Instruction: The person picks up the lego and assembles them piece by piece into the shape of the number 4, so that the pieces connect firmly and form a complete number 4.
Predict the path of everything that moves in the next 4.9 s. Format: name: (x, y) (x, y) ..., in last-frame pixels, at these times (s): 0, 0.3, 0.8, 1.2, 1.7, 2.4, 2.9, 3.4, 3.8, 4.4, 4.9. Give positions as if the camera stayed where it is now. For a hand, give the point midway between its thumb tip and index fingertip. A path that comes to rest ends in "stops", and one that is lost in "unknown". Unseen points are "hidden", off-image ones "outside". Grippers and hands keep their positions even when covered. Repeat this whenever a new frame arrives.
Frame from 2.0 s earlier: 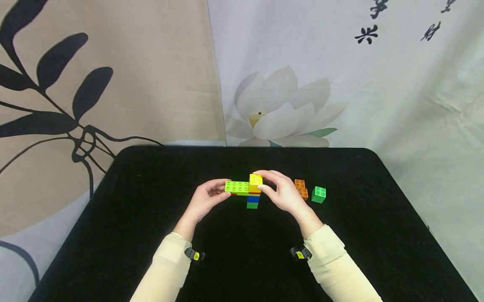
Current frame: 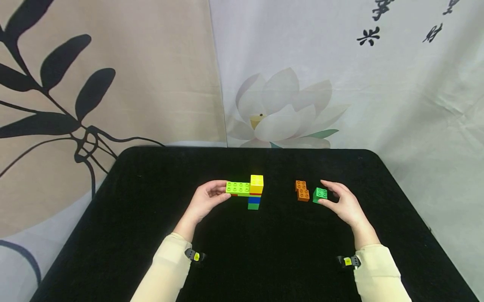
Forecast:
green square lego brick: (320, 195) (320, 195) (320, 196) (317, 189) (287, 173) (238, 175) (233, 181) stops
right hand: (316, 190) (316, 191) (317, 193) (313, 186) (285, 172) (235, 174) (228, 178) stops

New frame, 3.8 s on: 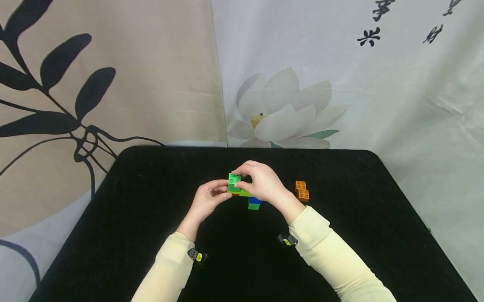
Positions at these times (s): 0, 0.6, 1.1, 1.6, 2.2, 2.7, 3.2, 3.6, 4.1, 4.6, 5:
right hand: (230, 180) (231, 180) (231, 180) (245, 176) (278, 179) (294, 186) (302, 190) stops

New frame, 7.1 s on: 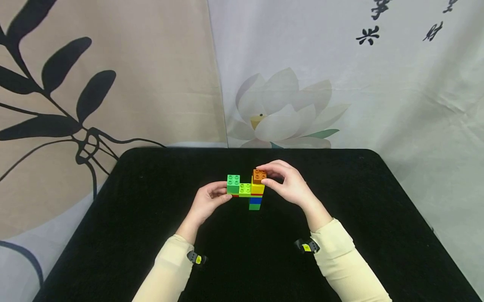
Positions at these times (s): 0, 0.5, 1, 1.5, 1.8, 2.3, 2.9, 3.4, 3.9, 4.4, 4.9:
right hand: (255, 175) (255, 176) (254, 177) (253, 177) (253, 177) (254, 176) (255, 176) (258, 180) (269, 182) (283, 179) (292, 177)

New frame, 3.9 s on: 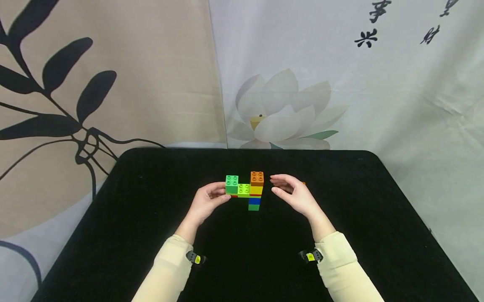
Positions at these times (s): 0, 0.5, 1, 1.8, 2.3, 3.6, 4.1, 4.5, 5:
orange square lego brick: (302, 185) (302, 185) (302, 185) (302, 185) (302, 185) (300, 185) (286, 172) (269, 165) (241, 171)
right hand: (268, 183) (283, 179) (291, 178) (293, 182) (294, 185) (296, 185) (283, 172) (266, 166) (239, 173)

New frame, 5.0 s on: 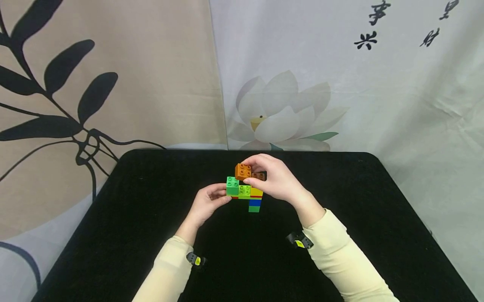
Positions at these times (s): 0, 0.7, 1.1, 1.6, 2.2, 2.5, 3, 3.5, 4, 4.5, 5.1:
orange square lego brick: (243, 172) (234, 178) (235, 180) (234, 180) (234, 180) (235, 180) (235, 179) (235, 180) (234, 180) (235, 178) (239, 176)
right hand: (240, 174) (230, 179) (231, 180) (231, 180) (230, 181) (231, 181) (236, 177) (255, 178) (258, 188) (259, 188) (261, 190)

